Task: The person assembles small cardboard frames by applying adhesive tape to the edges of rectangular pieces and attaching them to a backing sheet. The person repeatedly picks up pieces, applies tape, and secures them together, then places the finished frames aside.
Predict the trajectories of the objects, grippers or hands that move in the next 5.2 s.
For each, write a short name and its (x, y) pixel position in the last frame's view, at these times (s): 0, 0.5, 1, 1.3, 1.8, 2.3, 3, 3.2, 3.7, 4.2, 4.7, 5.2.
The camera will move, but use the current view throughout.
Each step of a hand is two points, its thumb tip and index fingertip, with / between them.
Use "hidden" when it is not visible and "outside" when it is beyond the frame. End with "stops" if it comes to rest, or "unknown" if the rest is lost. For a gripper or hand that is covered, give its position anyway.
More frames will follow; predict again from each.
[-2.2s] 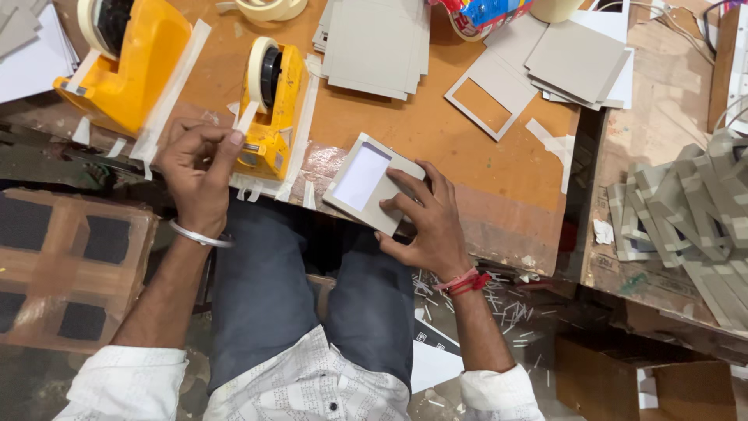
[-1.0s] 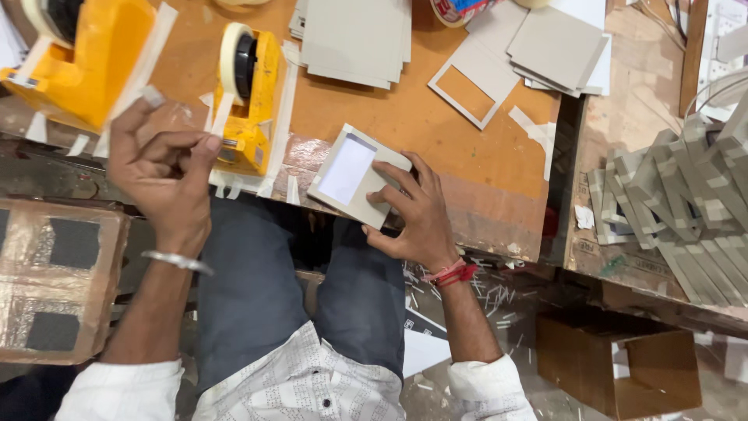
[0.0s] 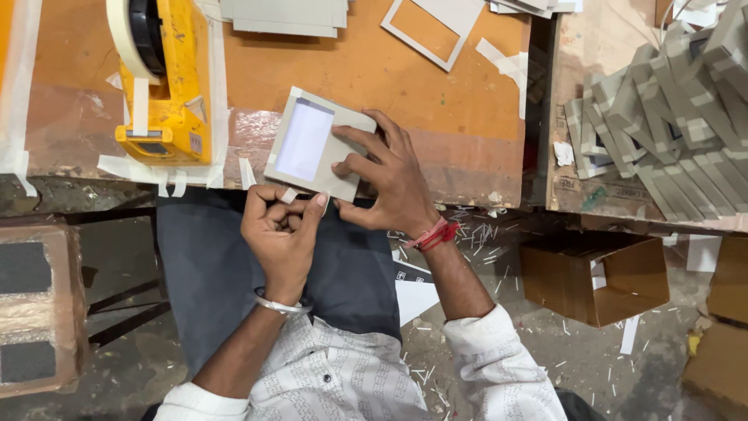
grey cardboard box frame with window: (320, 144) (317, 145) (318, 154) (317, 159) (314, 153) (314, 156) (313, 161) (311, 161) (306, 138) (319, 136) (341, 136) (331, 160)
left hand: (322, 197)/(292, 200) (329, 192)/(297, 204) (310, 213)/(280, 208) (340, 202)/(300, 195) (323, 174)/(292, 184) (278, 213)/(281, 207) (295, 202)/(280, 189) (282, 209)/(283, 177) (335, 199)/(315, 165) (304, 206)/(254, 167) (358, 243)/(318, 187) (291, 210)/(285, 207)
right hand: (343, 203)/(345, 173) (341, 203)/(342, 173) (346, 209)/(335, 175) (347, 212)/(336, 180) (345, 211)/(332, 176) (344, 212)/(337, 178) (348, 212)/(339, 177) (350, 211)/(339, 178) (344, 198)/(339, 161) (360, 162)/(359, 136) (347, 191)/(353, 175) (338, 207)/(364, 194)

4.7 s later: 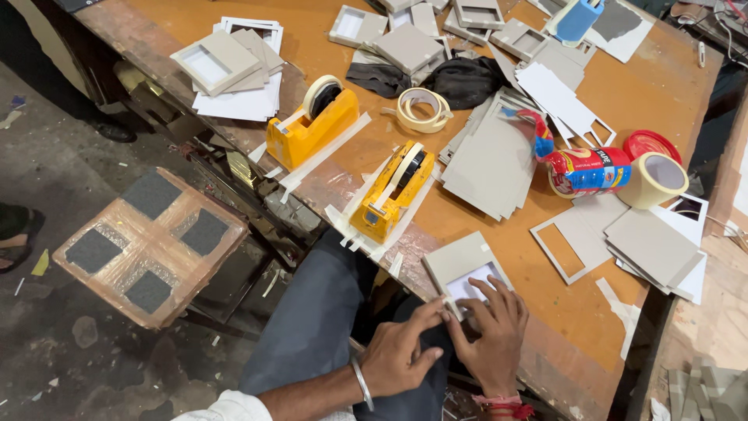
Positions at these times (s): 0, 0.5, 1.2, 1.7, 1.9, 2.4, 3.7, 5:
grey cardboard box frame with window: (467, 275) (453, 285) (453, 279) (454, 282) (454, 284) (457, 285) (459, 286) (454, 294)
left hand: (437, 356)/(439, 295) (403, 300)/(399, 296) (406, 298)/(395, 280) (405, 293)/(390, 260) (408, 292)/(392, 257) (417, 288)/(402, 255) (413, 301)/(394, 311) (392, 293)/(401, 320)
right hand: (449, 313)/(460, 305) (438, 319)/(464, 322) (432, 314)/(452, 314) (430, 318)/(452, 316) (431, 318)/(453, 316) (432, 321)/(451, 319) (433, 323)/(453, 320) (429, 328)/(447, 323)

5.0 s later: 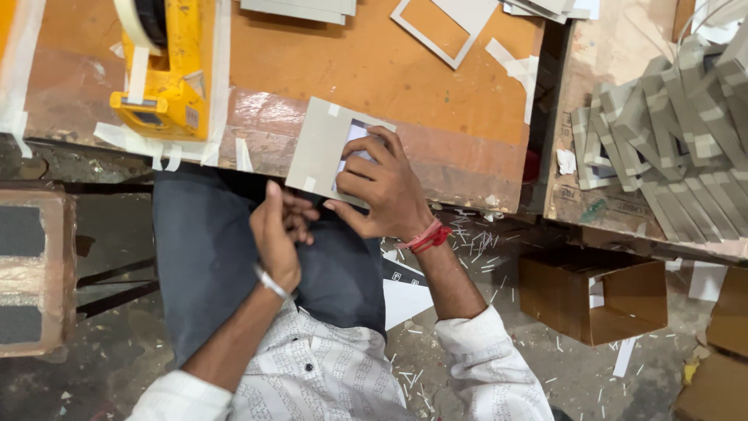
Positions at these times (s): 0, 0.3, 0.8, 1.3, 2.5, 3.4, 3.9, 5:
grey cardboard box frame with window: (339, 152) (356, 140) (618, 76) outside hidden hidden hidden hidden
left hand: (276, 184)/(306, 204) (317, 255)/(313, 260) (327, 237)/(320, 247) (330, 234)/(325, 241) (331, 226)/(326, 235) (323, 220)/(317, 231) stops
right hand: (330, 206)/(346, 191) (337, 191)/(356, 184) (558, 132)/(573, 141) outside (453, 134)/(452, 130) outside outside unknown

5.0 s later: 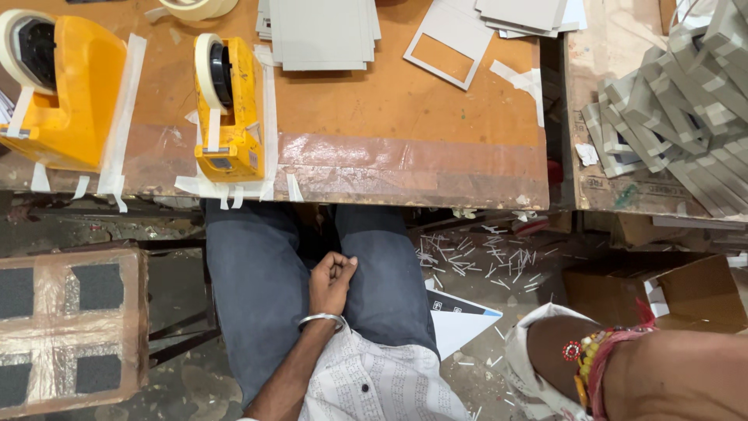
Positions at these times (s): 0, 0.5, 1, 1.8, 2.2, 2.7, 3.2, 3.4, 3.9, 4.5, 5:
grey and white die-cut cardboard blank with window: (321, 29) (321, 29) (321, 29) (321, 29) (321, 29) (335, 6) (340, 28) (446, 62) (358, 175) (375, 94) (409, 81)
left hand: (356, 257)/(351, 269) (356, 259)/(350, 271) (363, 258)/(358, 270) (370, 263)/(363, 273) (379, 173)/(366, 180) (358, 131)/(348, 141) (332, 108)/(279, 78) (352, 119)/(287, 73) (344, 180)/(297, 113) (359, 140)/(346, 110) (382, 162)/(370, 132)

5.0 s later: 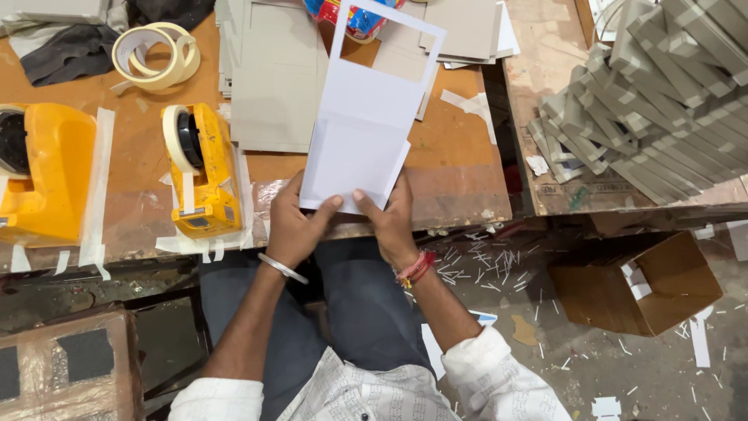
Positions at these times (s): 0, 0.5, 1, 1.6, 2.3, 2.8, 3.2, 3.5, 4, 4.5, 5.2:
grey and white die-cut cardboard blank with window: (367, 115) (345, 185) (369, 166) (345, 208) (357, 192) (307, 160) (339, 170) (357, 175) (342, 165) (331, 165) (328, 166)
left hand: (345, 194)/(332, 168) (329, 186)/(311, 148) (333, 189)/(320, 159) (327, 200)/(310, 154) (340, 195)/(339, 180) (304, 184)/(325, 177) (317, 191)/(335, 188) (325, 206)/(332, 178) (338, 213)/(339, 203) (341, 221)/(340, 210) (333, 223)/(329, 215)
right hand: (359, 188)/(379, 157) (377, 183)/(372, 163) (392, 161)/(381, 162) (374, 177)/(373, 170) (396, 167)/(392, 122) (319, 151)/(332, 124) (333, 219)/(359, 177) (346, 220)/(378, 176) (339, 220)/(358, 169) (322, 233)/(345, 191) (334, 224)/(354, 189)

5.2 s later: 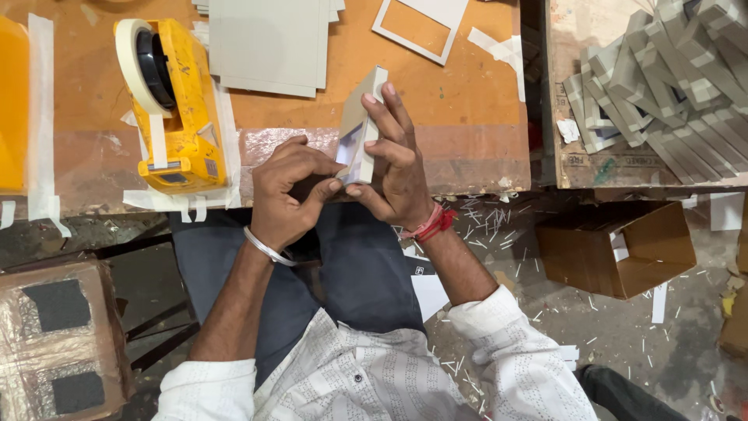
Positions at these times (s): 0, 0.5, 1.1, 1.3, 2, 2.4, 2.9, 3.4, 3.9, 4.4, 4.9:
grey and white die-cut cardboard blank with window: (361, 129) (359, 128) (358, 129) (359, 129) (359, 101) (364, 95) (364, 103) (363, 99) (358, 96) (352, 98) (351, 97)
left hand: (341, 181)/(336, 171) (345, 181)/(344, 173) (347, 184)/(340, 173) (340, 184)/(331, 174) (293, 95)/(277, 75) (204, 196)/(201, 193) (141, 129)/(163, 133) (146, 97)/(132, 112) (147, 91)/(163, 125) (160, 163)/(169, 180) (144, 181)/(132, 199)
right hand: (342, 183)/(370, 144) (340, 180)/(367, 144) (343, 181)/(368, 143) (344, 181)/(369, 143) (342, 180)/(373, 142) (344, 179)/(376, 144) (345, 174)/(375, 141) (349, 167)/(376, 135) (346, 168)/(373, 136) (344, 171)/(371, 138) (338, 173)/(367, 136)

